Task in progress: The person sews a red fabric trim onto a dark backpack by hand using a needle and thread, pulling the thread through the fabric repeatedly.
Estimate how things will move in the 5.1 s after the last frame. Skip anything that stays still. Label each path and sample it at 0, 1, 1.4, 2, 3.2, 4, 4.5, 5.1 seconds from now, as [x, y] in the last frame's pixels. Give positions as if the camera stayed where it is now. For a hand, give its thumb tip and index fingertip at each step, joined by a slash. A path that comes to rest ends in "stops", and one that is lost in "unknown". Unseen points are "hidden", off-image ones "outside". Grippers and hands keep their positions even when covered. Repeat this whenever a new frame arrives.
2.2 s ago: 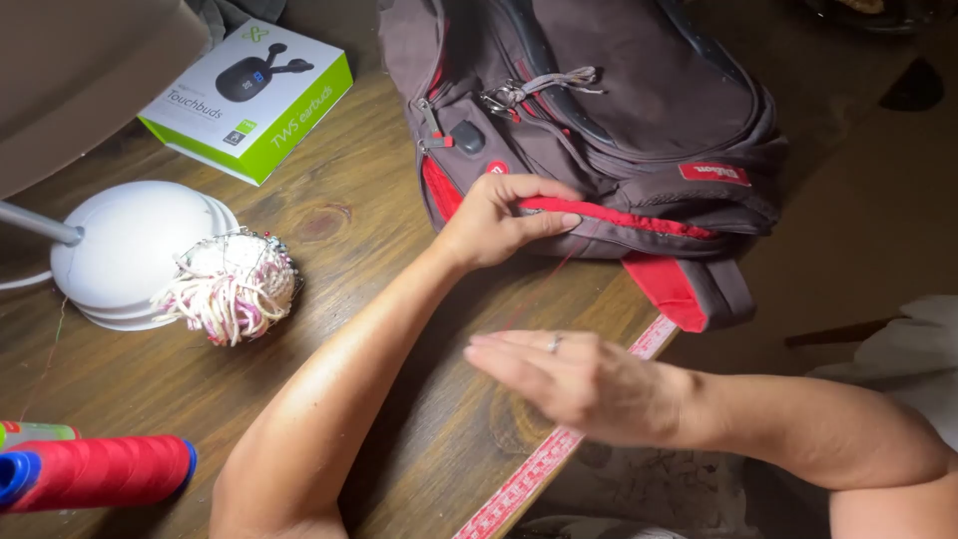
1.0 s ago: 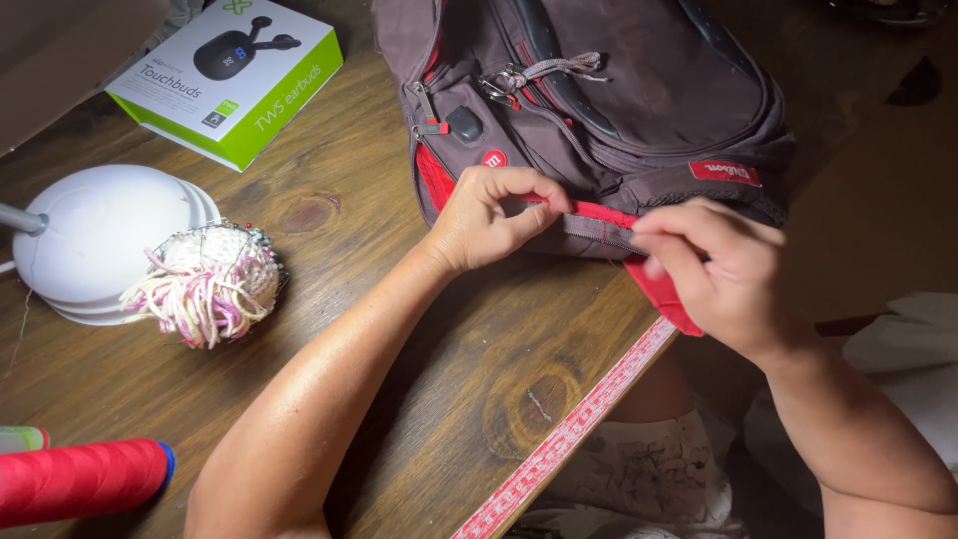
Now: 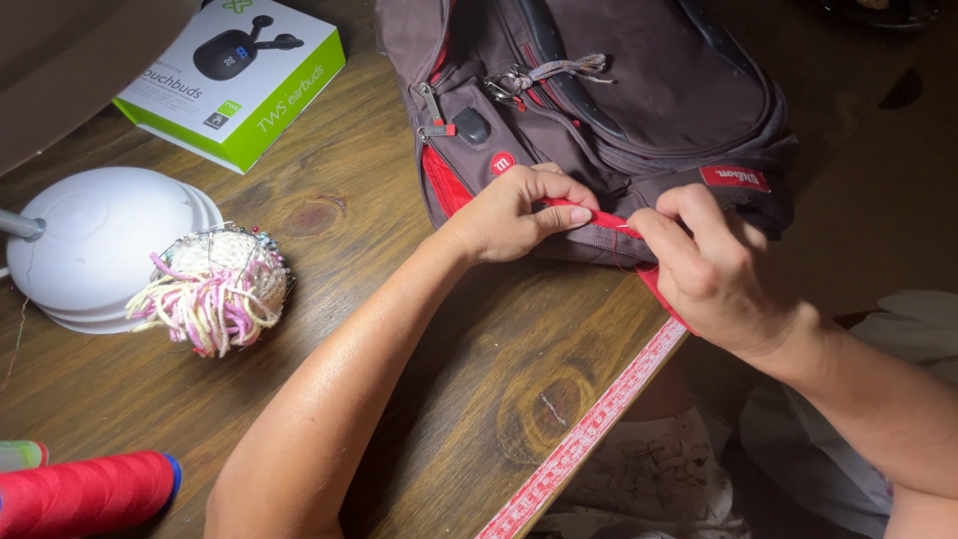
left hand: [594, 217]/[604, 209] [593, 225]/[606, 216] [593, 225]/[604, 215] [604, 237]/[610, 222] [597, 242]/[606, 230] stops
right hand: [658, 213]/[637, 221] [643, 226]/[636, 232] [648, 226]/[635, 233] [630, 232]/[626, 238] [636, 234]/[633, 240] [637, 233]/[633, 241] [629, 229]/[628, 236] [631, 228]/[629, 233]

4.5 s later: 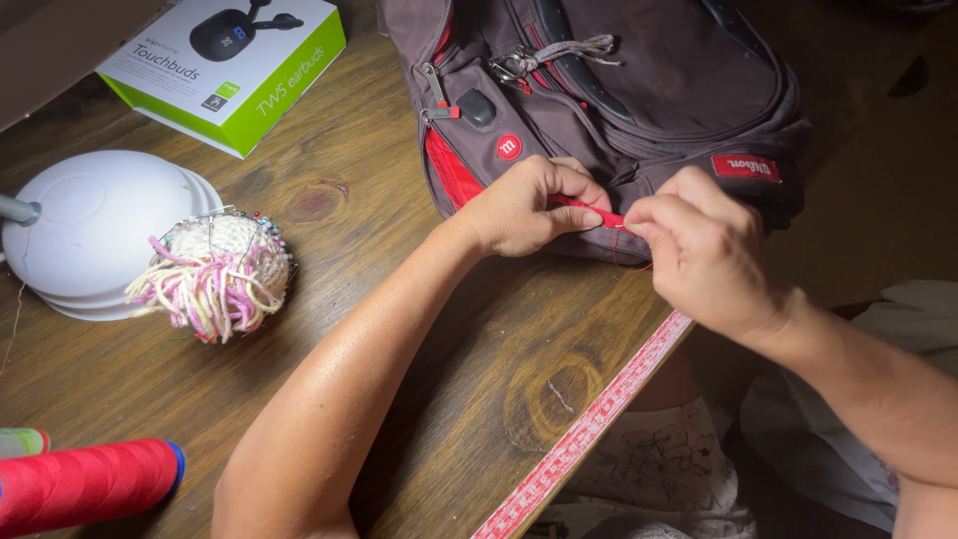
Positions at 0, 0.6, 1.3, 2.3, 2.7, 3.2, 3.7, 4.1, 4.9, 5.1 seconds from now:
sewing needle with red thread: [623, 226] [630, 225] [618, 225] [617, 216] [616, 221] [588, 230] [467, 351] [586, 259] [634, 249] [624, 222]
right hand: [637, 212]/[636, 219] [640, 212]/[637, 217] [629, 217]/[627, 218] [626, 208]/[631, 211] [623, 212]/[637, 215] [601, 235]/[600, 229] [480, 354]/[471, 328] [624, 259]/[596, 250] [648, 242]/[640, 244] [666, 204]/[633, 217]

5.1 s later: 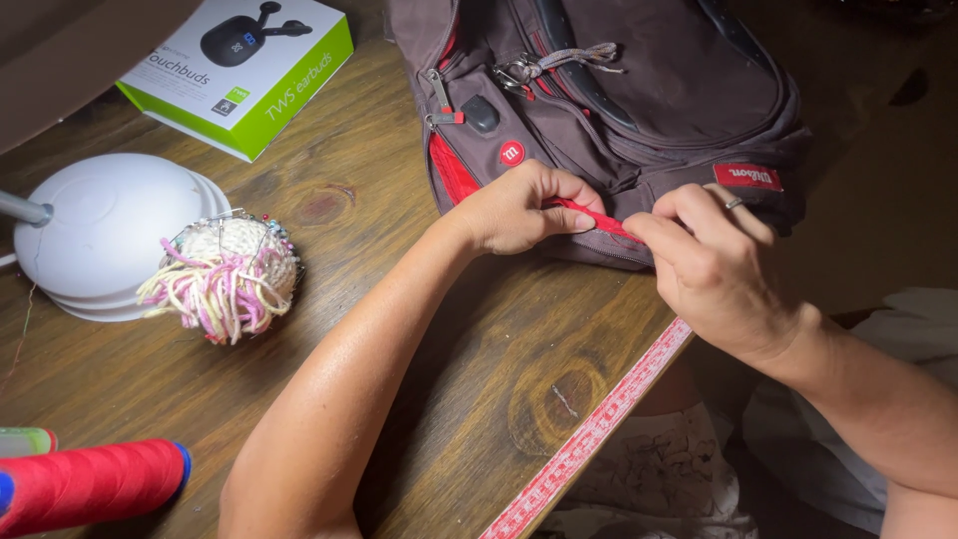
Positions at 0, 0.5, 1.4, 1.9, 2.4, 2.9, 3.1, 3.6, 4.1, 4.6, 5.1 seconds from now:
sewing needle with red thread: [621, 228] [620, 227] [613, 231] [609, 236] [606, 231] [603, 237] [604, 236] [607, 231] [605, 232] [623, 218] [607, 227]
right hand: [664, 210]/[631, 223] [672, 218]/[649, 243] [682, 226]/[651, 251] [656, 216]/[641, 254] [648, 230]/[642, 243] [612, 229]/[613, 231] [613, 225]/[613, 229] [618, 220]/[616, 229] [611, 228]/[608, 225] [631, 212]/[643, 215] [613, 224]/[616, 225]

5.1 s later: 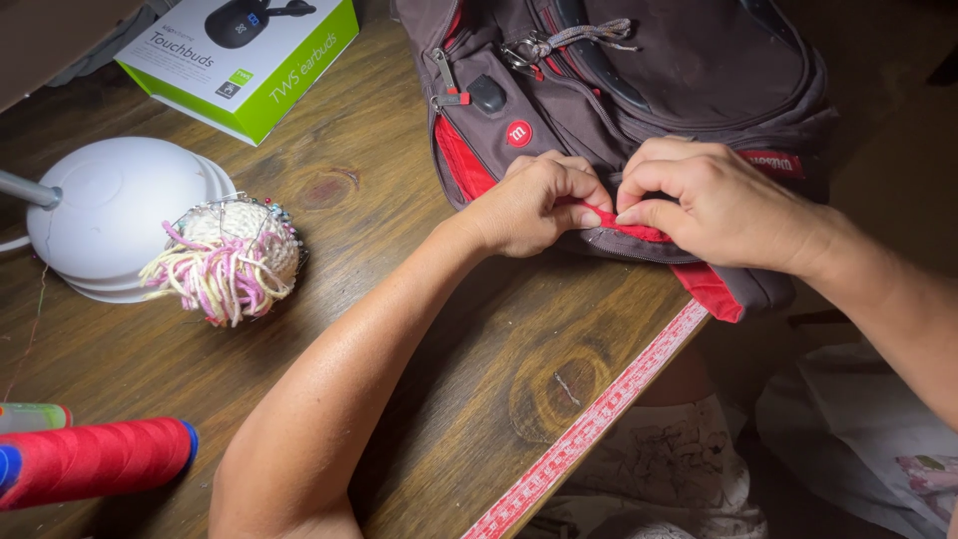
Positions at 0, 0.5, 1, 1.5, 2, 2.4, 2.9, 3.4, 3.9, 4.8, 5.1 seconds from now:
sewing needle with red thread: [617, 216] [601, 211] [590, 215] [488, 352] [591, 312] [634, 242] [625, 230] [624, 225] [621, 224] stops
left hand: [604, 220]/[608, 220] [601, 218]/[605, 219] [583, 219]/[583, 231] [596, 224]/[599, 227] [595, 235]/[605, 225] [593, 207]/[593, 214] [594, 238]/[600, 225] [593, 223]/[602, 220] [603, 232]/[611, 222] [599, 225]/[601, 223] [598, 225]/[600, 223]
right hand: [624, 212]/[626, 214] [604, 203]/[617, 208] [600, 233]/[595, 221] [502, 355]/[499, 334] [623, 321]/[591, 317] [649, 233]/[643, 241] [648, 221]/[639, 231] [643, 220]/[638, 226] [657, 215]/[637, 228] [668, 216]/[632, 226] [669, 213]/[632, 225]

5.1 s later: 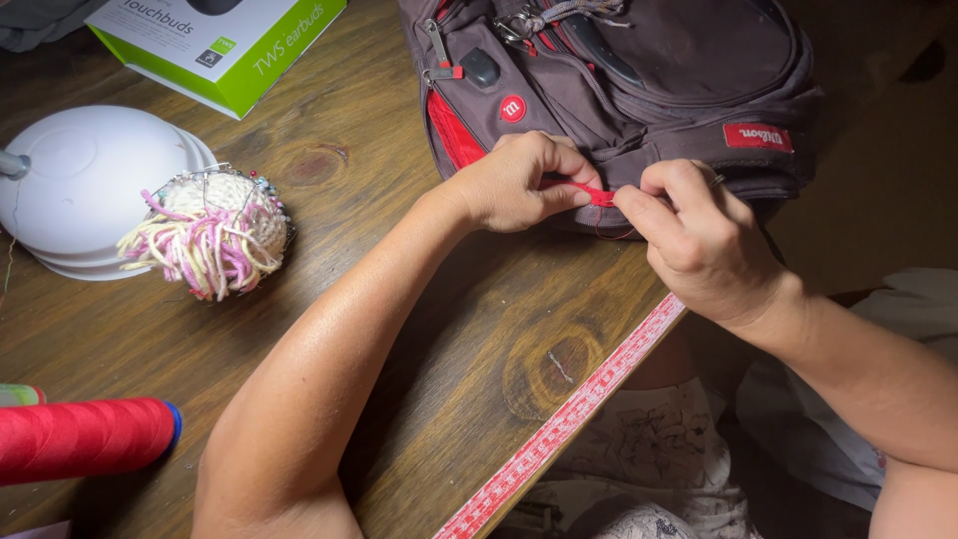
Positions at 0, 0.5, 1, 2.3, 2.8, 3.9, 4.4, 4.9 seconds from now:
sewing needle with red thread: [611, 201] [610, 196] [600, 192] [620, 188] [579, 212] [473, 323] [609, 210] [630, 238]
left hand: [593, 200]/[594, 199] [593, 197]/[593, 197] [593, 196]/[589, 194] [590, 198]/[596, 200] [591, 197]/[596, 198] [591, 203]/[595, 200] [576, 190]/[580, 193] [550, 246]/[577, 201]
right hand: [664, 187]/[626, 199] [668, 181]/[629, 197] [642, 177]/[614, 193] [637, 171]/[642, 177] [592, 201]/[586, 202] [488, 321]/[474, 306] [619, 200]/[614, 200] [659, 208]/[676, 198]

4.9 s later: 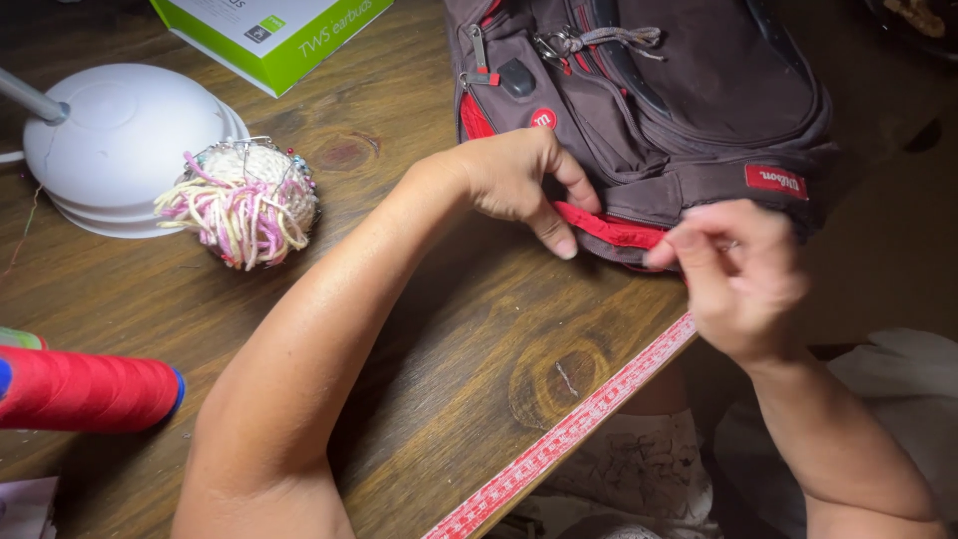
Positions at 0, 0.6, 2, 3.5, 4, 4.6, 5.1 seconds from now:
sewing needle with red thread: [648, 258] hidden hidden [695, 194] [665, 230] [645, 216] [648, 211]
left hand: [567, 257]/[596, 217] [587, 193]/[596, 152] [596, 189]/[605, 185] [624, 213]/[626, 213] stops
right hand: [680, 232]/[698, 224] [639, 202]/[636, 177] [641, 206]/[628, 198] [714, 196]/[702, 193] [673, 227]/[674, 222] [707, 206]/[670, 228] [706, 208]/[676, 229]

